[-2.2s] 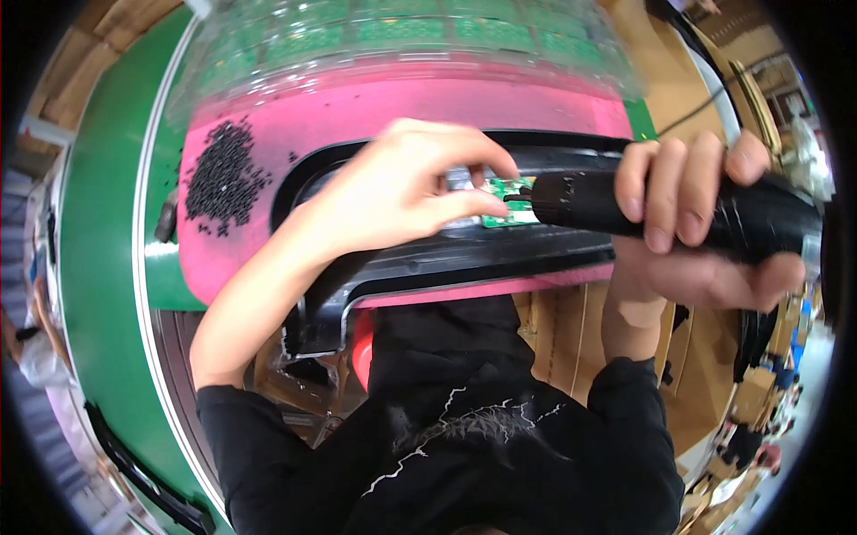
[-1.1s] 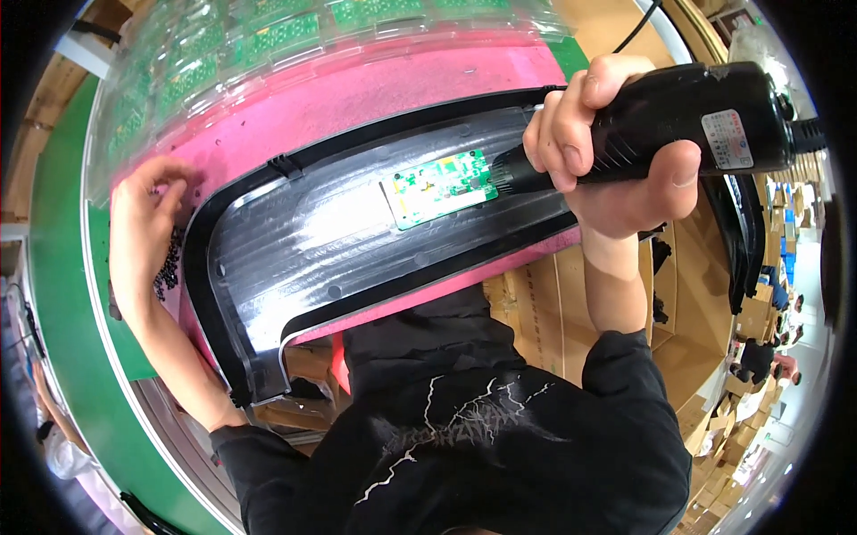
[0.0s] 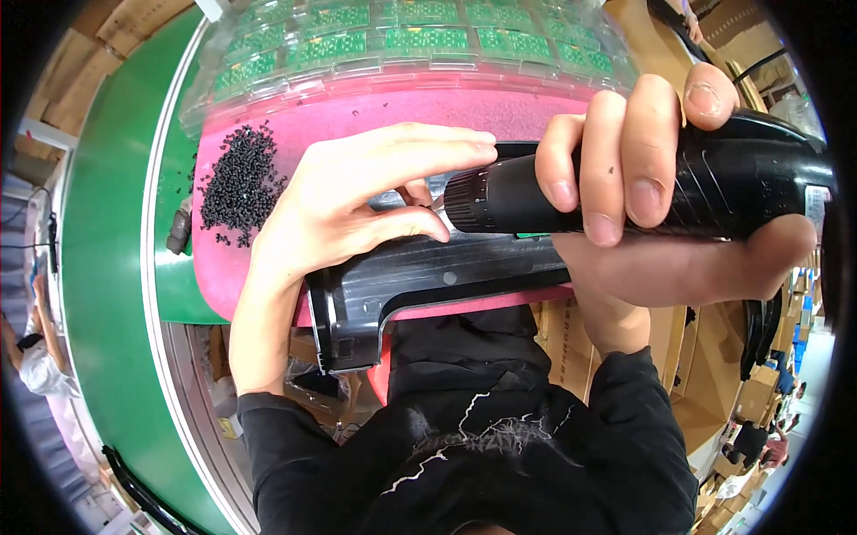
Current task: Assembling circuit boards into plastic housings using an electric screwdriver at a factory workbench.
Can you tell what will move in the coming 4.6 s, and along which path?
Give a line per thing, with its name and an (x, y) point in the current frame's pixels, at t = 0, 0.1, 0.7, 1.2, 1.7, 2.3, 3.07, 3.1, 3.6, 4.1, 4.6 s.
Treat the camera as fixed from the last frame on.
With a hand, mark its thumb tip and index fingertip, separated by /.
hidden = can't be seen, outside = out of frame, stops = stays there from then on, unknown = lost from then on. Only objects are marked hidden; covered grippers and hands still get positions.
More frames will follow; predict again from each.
black electric screwdriver: (643, 185) (643, 187) (644, 190) (683, 201) (667, 217) (635, 150) (606, 121) stops
black plastic housing with circuit board: (469, 254) (469, 254) (469, 254) (469, 254) (469, 254) (496, 249) (59, 216) (45, 242) (103, 360) (160, 473) (160, 473)
black plastic housing: (759, 328) (759, 328) (759, 328) (759, 328) (759, 328) (759, 328) (764, 276) (761, 270) (762, 263) (582, 253) (529, 275)
left hand: (444, 226)/(487, 151) (444, 230)/(493, 155) (450, 238)/(505, 160) (434, 228)/(409, 57) (360, 123)/(353, 83) (409, 196)/(407, 175) (113, 345)/(104, 331) (108, 352)/(107, 337) (95, 400)/(105, 388) (199, 278)/(177, 231) (448, 226)/(439, 205)

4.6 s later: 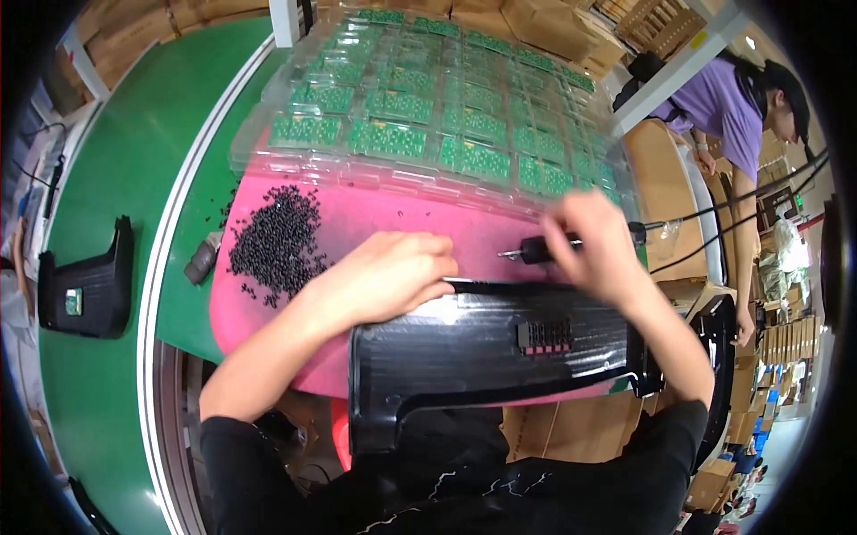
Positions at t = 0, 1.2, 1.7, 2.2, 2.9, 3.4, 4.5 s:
black electric screwdriver: (578, 242) (578, 242) (578, 242) (578, 242) (578, 242) (578, 242) (577, 196)
green circuit board: hidden (504, 91) (596, 276) (558, 300) (510, 327) (515, 328) (512, 305)
left hand: (444, 292)/(441, 275) (459, 279)/(460, 235) (556, 312)/(549, 310) (524, 318)/(545, 270) (469, 351)/(483, 305) (477, 347)/(487, 300) (299, 248)/(309, 235)
right hand: (550, 225)/(557, 222) (479, 133)/(451, 117) (627, 306)/(640, 250) (578, 339)/(609, 294) (540, 350)/(552, 310) (542, 353)/(554, 303) (609, 196)/(639, 168)

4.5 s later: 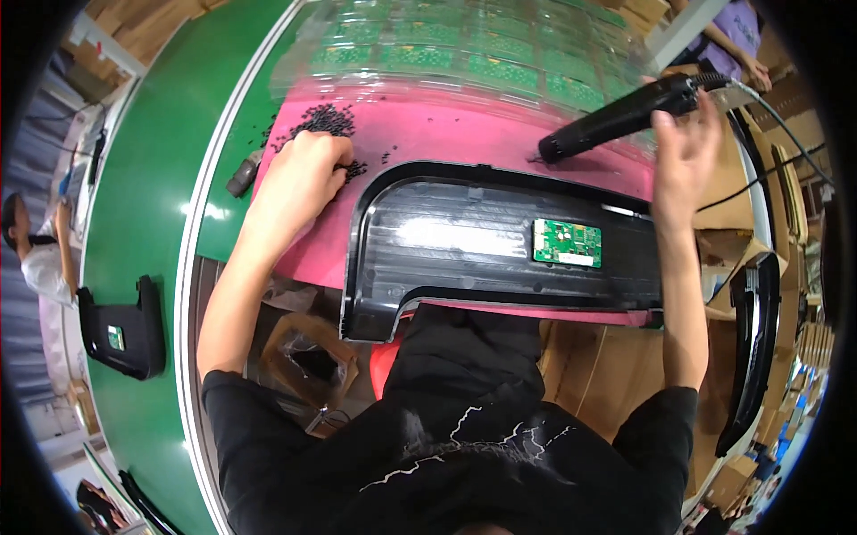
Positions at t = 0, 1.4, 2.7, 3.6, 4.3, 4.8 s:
black electric screwdriver: (620, 118) (699, 210) (683, 181) (676, 160) (678, 196) (664, 185)
left hand: (334, 170)/(344, 157) (545, 211)/(548, 199) (530, 222)/(525, 212) (523, 228)/(517, 219) (532, 216)/(533, 205) (528, 211)/(534, 198)
right hand: (652, 110)/(679, 87) (785, 259)/(752, 175) (686, 160)/(662, 143) (668, 140)/(642, 134) (747, 255)/(701, 174) (753, 259)/(704, 155)

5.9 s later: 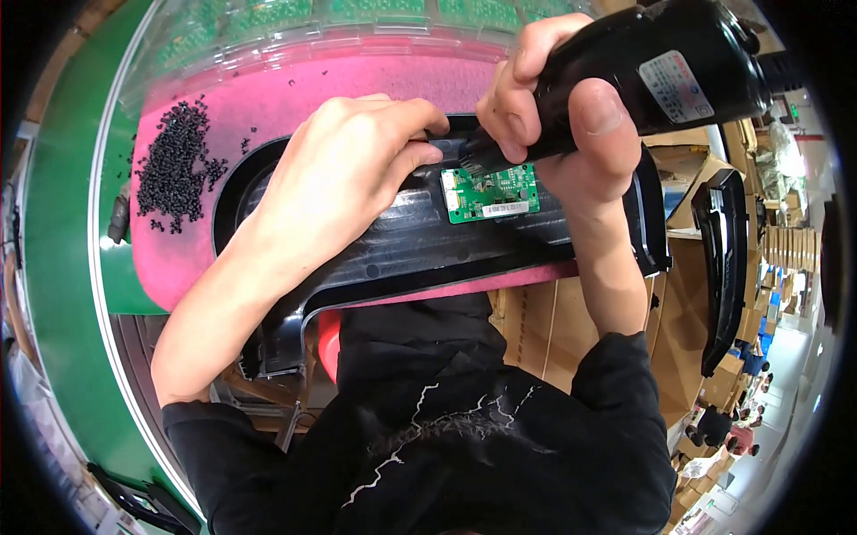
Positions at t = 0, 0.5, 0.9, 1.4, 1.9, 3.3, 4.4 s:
black electric screwdriver: (623, 87) (620, 106) (612, 88) (693, 199) (708, 198) (678, 237) (695, 182)
left hand: (431, 146)/(434, 126) (431, 138)/(411, 135) (442, 142)/(415, 125) (463, 194)/(459, 167) (443, 172)/(455, 153) (458, 209)/(455, 184) (427, 217)/(446, 174)
right hand: (604, 97)/(516, 61) (684, 105)/(556, 57) (584, 97)/(503, 36) (817, 285)/(765, 135) (809, 244)/(694, 108) (777, 381)/(770, 220) (733, 199)/(661, 133)

